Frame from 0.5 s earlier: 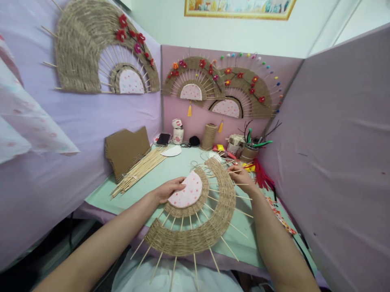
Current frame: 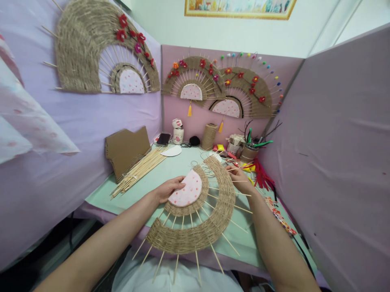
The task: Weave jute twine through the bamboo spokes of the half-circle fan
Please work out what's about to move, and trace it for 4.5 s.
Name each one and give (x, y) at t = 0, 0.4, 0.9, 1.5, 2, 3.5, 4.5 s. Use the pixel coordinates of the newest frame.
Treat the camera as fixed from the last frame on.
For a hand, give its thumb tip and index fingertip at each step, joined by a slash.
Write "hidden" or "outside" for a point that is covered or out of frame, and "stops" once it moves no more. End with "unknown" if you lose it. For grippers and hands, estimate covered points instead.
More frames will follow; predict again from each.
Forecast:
half-circle woven jute fan with bamboo spokes: (197, 206) (196, 200) (196, 197) (195, 195) (194, 192) (192, 190) (191, 185)
loose strand of jute twine: (227, 167) (227, 168) (228, 167) (228, 168) (228, 177) (225, 169) (223, 172)
left hand: (186, 186)/(191, 180) (185, 182)/(189, 176) (184, 180)/(187, 175) (184, 179)/(185, 174) (182, 177)/(184, 172) (177, 176)/(181, 169) (177, 174)/(178, 168)
right hand: (224, 172)/(225, 173) (227, 169)/(227, 171) (234, 165)/(233, 167) (236, 165)/(236, 169) (224, 175)/(220, 175) (224, 170)/(222, 158) (227, 167)/(222, 163)

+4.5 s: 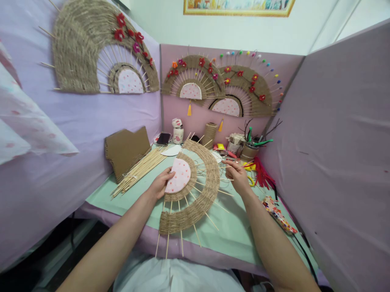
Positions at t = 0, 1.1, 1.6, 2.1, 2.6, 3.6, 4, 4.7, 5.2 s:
half-circle woven jute fan with bamboo spokes: (191, 185) (189, 181) (188, 180) (187, 179) (187, 178) (185, 177) (185, 176) stops
loose strand of jute twine: (223, 171) (220, 172) (217, 174) (217, 174) (218, 174) (215, 174) (214, 174) (213, 176) (212, 177)
left hand: (176, 174)/(178, 167) (173, 171)/(174, 165) (172, 170)/(173, 165) (172, 170)/(171, 164) (171, 170)/(171, 164) (169, 169)/(168, 163) (168, 168)/(167, 163) (167, 167)/(166, 161) (167, 167)/(166, 160)
right hand: (227, 166)/(222, 162) (227, 165)/(225, 159) (217, 171)/(214, 169) (220, 169)/(218, 167) (223, 167)/(222, 169) (220, 170)/(220, 170) (220, 170)/(219, 168) (219, 169)/(217, 167) (210, 177)/(205, 176)

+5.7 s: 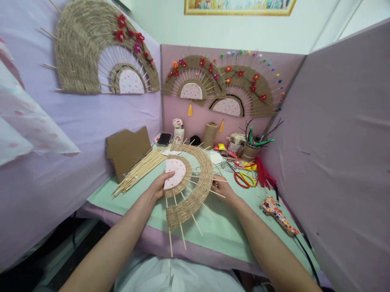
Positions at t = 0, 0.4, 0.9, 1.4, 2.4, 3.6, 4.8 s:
half-circle woven jute fan with bamboo spokes: (188, 180) (180, 171) (179, 170) (178, 169) (169, 167) (177, 169) (178, 163)
left hand: (175, 174)/(180, 171) (168, 169)/(171, 164) (167, 168)/(169, 163) (166, 168)/(166, 162) (158, 165)/(163, 159) (164, 167)/(168, 161) (167, 161)/(168, 157)
right hand: (210, 182)/(205, 185) (209, 180)/(203, 177) (215, 173)/(213, 171) (215, 173)/(218, 180) (215, 176)/(218, 184) (215, 175)/(207, 171) (205, 180)/(200, 179)

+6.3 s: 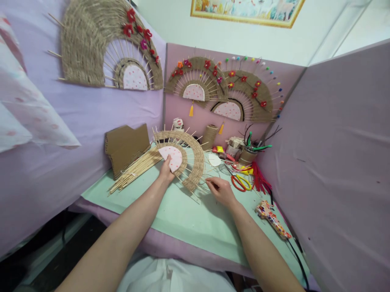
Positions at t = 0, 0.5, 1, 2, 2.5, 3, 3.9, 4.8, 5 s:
half-circle woven jute fan with bamboo spokes: (182, 157) (181, 156) (188, 154) (182, 149) stops
left hand: (170, 155)/(174, 152) (167, 154)/(175, 152) (177, 156)/(183, 153) (179, 159)/(177, 154) (179, 159)/(176, 154) (178, 158)/(178, 153) (179, 159)/(177, 155) stops
right hand: (208, 182)/(205, 181) (210, 185)/(205, 182) (215, 181)/(209, 178) (218, 182)/(214, 177) (212, 183)/(208, 182) (213, 183)/(208, 184) (219, 176)/(220, 182) (221, 176)/(220, 182) (221, 177)/(222, 185)

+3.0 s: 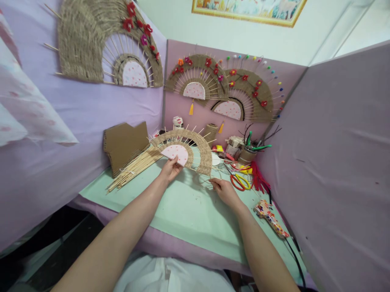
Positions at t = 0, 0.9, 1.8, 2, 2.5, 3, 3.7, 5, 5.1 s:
half-circle woven jute fan with bamboo spokes: (183, 150) (182, 152) (181, 151) (180, 151) (182, 152) (183, 154) (184, 154) (192, 158) (192, 158)
loose strand of jute twine: (208, 181) (210, 181) (211, 181) (211, 181) (207, 181) (211, 183) (212, 184) (212, 187) (212, 187)
left hand: (178, 156)/(177, 152) (178, 158)/(176, 153) (177, 156)/(175, 152) (177, 157)/(174, 152) (177, 157)/(177, 153) (179, 157)/(178, 153) (180, 158)/(179, 154) (183, 160)/(186, 156) (184, 160)/(187, 156)
right hand: (212, 182)/(208, 183) (219, 176)/(220, 181) (220, 176)/(219, 181) (221, 176)/(222, 184) (211, 184)/(210, 190) (219, 176)/(223, 184) stops

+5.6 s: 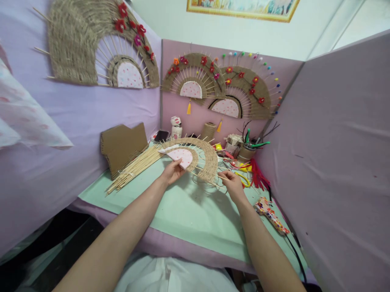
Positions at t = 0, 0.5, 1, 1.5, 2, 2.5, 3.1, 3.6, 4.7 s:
half-circle woven jute fan with bamboo spokes: (190, 157) (190, 156) (190, 159) (189, 161) (193, 163) (193, 161) (190, 159) (190, 162) (193, 164)
loose strand of jute twine: (213, 184) (215, 183) (218, 181) (216, 179) (217, 179) (216, 179) (214, 178) (215, 178) (219, 180)
right hand: (219, 172)/(221, 178) (223, 171)/(223, 175) (227, 170)/(227, 171) (224, 172)/(221, 173) (219, 175)/(216, 177) (219, 175)/(217, 176) (222, 172)/(221, 173) (227, 170)/(226, 171) (232, 169)/(233, 170)

